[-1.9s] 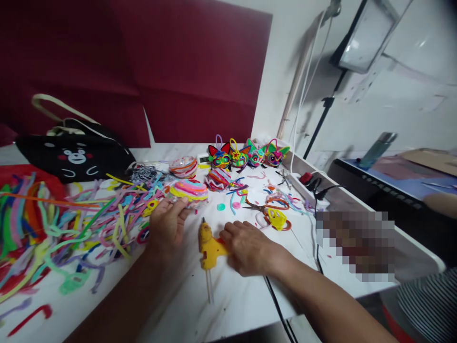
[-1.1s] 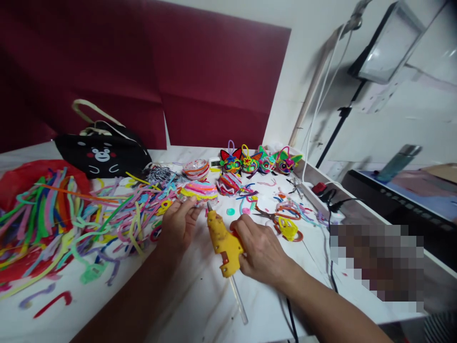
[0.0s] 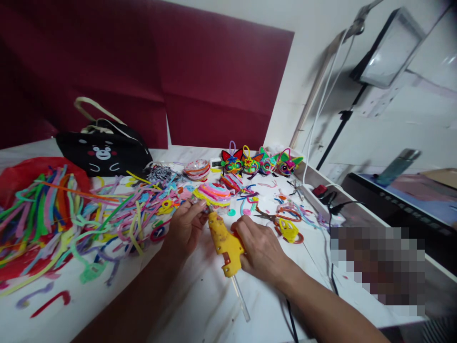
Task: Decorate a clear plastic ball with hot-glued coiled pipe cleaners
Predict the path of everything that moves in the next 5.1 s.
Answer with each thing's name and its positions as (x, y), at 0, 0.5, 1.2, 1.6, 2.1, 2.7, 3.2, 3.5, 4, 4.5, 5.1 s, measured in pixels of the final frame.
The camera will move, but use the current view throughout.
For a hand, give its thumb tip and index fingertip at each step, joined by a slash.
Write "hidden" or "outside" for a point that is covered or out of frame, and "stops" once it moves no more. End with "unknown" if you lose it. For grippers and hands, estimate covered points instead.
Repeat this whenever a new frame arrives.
clear ball with colorful pipe cleaner coils: (211, 196) (212, 196) (211, 196) (211, 196) (210, 196) (209, 197) (208, 197) (207, 197) (196, 193) (197, 191) (223, 206)
yellow hot glue gun: (226, 244) (227, 243) (227, 243) (227, 243) (227, 244) (227, 244) (228, 245) (228, 245) (228, 246) (223, 259) (225, 264)
left hand: (209, 201)/(202, 207) (209, 202)/(202, 205) (205, 200)/(197, 203) (207, 201)/(199, 203) (206, 200)/(199, 202) (204, 200)/(195, 203) (204, 200)/(195, 202) (203, 199)/(194, 203) (196, 195)/(186, 197) (201, 196)/(187, 197) (231, 224)/(216, 207)
right hand: (235, 247)/(233, 236) (236, 244)/(236, 240) (240, 244)/(237, 241) (240, 245)/(237, 241) (239, 245)/(237, 242) (240, 245)/(238, 242) (240, 246)/(237, 241) (241, 246)/(238, 241) (238, 247)/(238, 241) (233, 273)/(232, 248) (232, 231)/(237, 213)

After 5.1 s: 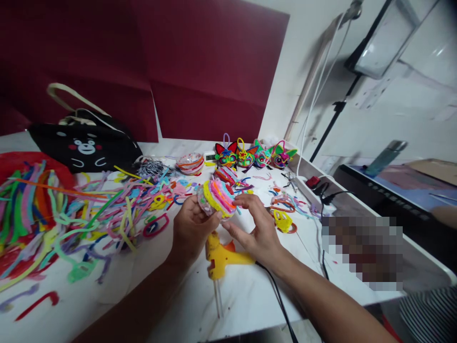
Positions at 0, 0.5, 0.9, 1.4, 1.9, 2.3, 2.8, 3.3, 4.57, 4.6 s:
clear ball with colorful pipe cleaner coils: (216, 199) (220, 201) (222, 200) (223, 200) (222, 202) (222, 203) (223, 202) (222, 203) (225, 206) (226, 206)
left hand: (226, 217)/(210, 201) (229, 220)/(213, 203) (228, 219)/(216, 204) (226, 219)/(217, 201) (225, 212)/(218, 202) (224, 212)/(218, 202) (221, 210)/(216, 206) (220, 209)/(213, 208) (227, 211)/(223, 203) (227, 211)/(223, 203)
right hand: (226, 224)/(231, 206) (229, 219)/(237, 208) (229, 219)/(239, 203) (227, 221)/(238, 191) (226, 223)/(235, 195) stops

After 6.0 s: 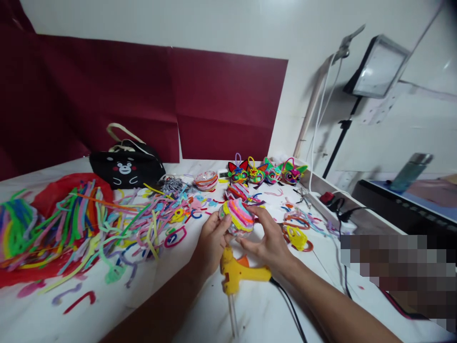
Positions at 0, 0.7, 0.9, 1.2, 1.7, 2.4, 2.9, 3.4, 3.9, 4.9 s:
clear ball with colorful pipe cleaner coils: (236, 217) (249, 201) (257, 193) (260, 191) (258, 193) (241, 211) (242, 213) (240, 216) (234, 221) (220, 219)
purple pipe cleaner piece: hidden hidden hidden hidden hidden (200, 181) (213, 215) (202, 232) (197, 240) (197, 240)
left hand: (232, 214)/(234, 210) (201, 163)/(201, 162) (205, 164)/(204, 163) unknown
right hand: (239, 237)/(246, 209) (252, 218)/(261, 198) (259, 211)/(269, 192) (260, 208)/(270, 190) (258, 210)/(268, 191) (241, 231)/(248, 206) (242, 231)/(248, 208) (242, 232)/(249, 209) (237, 240)/(242, 214) (224, 255)/(232, 219)

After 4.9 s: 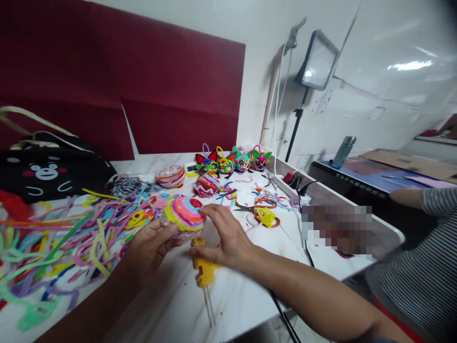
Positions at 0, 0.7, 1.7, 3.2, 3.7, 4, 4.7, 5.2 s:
clear ball with colorful pipe cleaner coils: (184, 214) (175, 206) (169, 203) (149, 198) (143, 199) (141, 199) (157, 199) (186, 202)
red pipe cleaner piece: hidden hidden hidden (186, 195) (185, 200) (179, 210) (201, 214) (229, 196)
left hand: (183, 226)/(181, 222) (171, 218)/(169, 213) (163, 219)/(161, 212) (145, 213)/(136, 211) (142, 211)/(128, 213) (140, 210)/(128, 212) (150, 215)/(141, 212) (174, 218)/(172, 210)
right hand: (192, 252)/(198, 212) (194, 258)/(191, 253) (193, 267)/(191, 266) (195, 209)/(188, 207) (184, 208)/(186, 201) (183, 211)/(186, 204) (207, 216)/(211, 218) (232, 203)/(234, 204)

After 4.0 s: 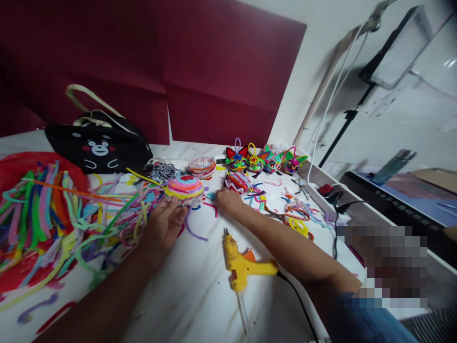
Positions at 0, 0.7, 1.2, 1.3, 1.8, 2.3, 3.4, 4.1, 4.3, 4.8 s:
clear ball with colorful pipe cleaner coils: (184, 191) (197, 193) (220, 200) (229, 202) (228, 202) (226, 206) stops
red pipe cleaner piece: (209, 203) (239, 216) (269, 204) (271, 202) (266, 209) (265, 213) (244, 236) (244, 232) (254, 217) (245, 224)
left hand: (180, 200)/(171, 201) (188, 206)/(183, 203) (208, 212)/(209, 205) (218, 211)/(219, 205) (219, 207)/(217, 206) (189, 208)/(189, 206) (230, 242)/(229, 245) (224, 242)/(236, 231) (220, 239)/(230, 232) unknown
right hand: (212, 204)/(215, 197) (243, 218)/(246, 220) (271, 211)/(271, 211) (275, 211)/(274, 210) (271, 217)/(270, 216) (268, 220)/(270, 222) (262, 237)/(256, 241) (266, 235)/(256, 235) (270, 231)/(262, 232) (265, 234)/(259, 236)

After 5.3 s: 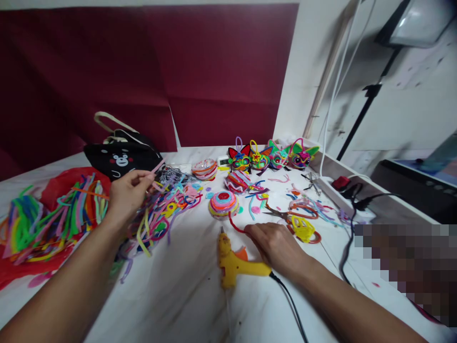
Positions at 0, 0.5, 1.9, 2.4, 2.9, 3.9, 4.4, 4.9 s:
clear ball with colorful pipe cleaner coils: (224, 204) (224, 204) (224, 204) (224, 204) (224, 203) (224, 199) (235, 207) (232, 214)
red pipe cleaner piece: (234, 226) (246, 231) (246, 231) (246, 231) (246, 231) (246, 231) hidden hidden
light pink pipe cleaner piece: (156, 171) (236, 198) (236, 222) (231, 221) (253, 207) (244, 217) hidden hidden
left hand: (154, 176)/(154, 176) (224, 208)/(222, 211) (212, 230)/(224, 227) (208, 224)/(216, 221) (220, 213)/(217, 196) (227, 215)/(213, 183) (229, 233)/(218, 191) unknown
right hand: (254, 238)/(246, 237) (255, 221)/(248, 204) (263, 224)/(253, 228) (260, 227)/(251, 231) (268, 225)/(260, 226) (255, 212)/(252, 207) (261, 225)/(259, 221) (255, 235)/(255, 229)

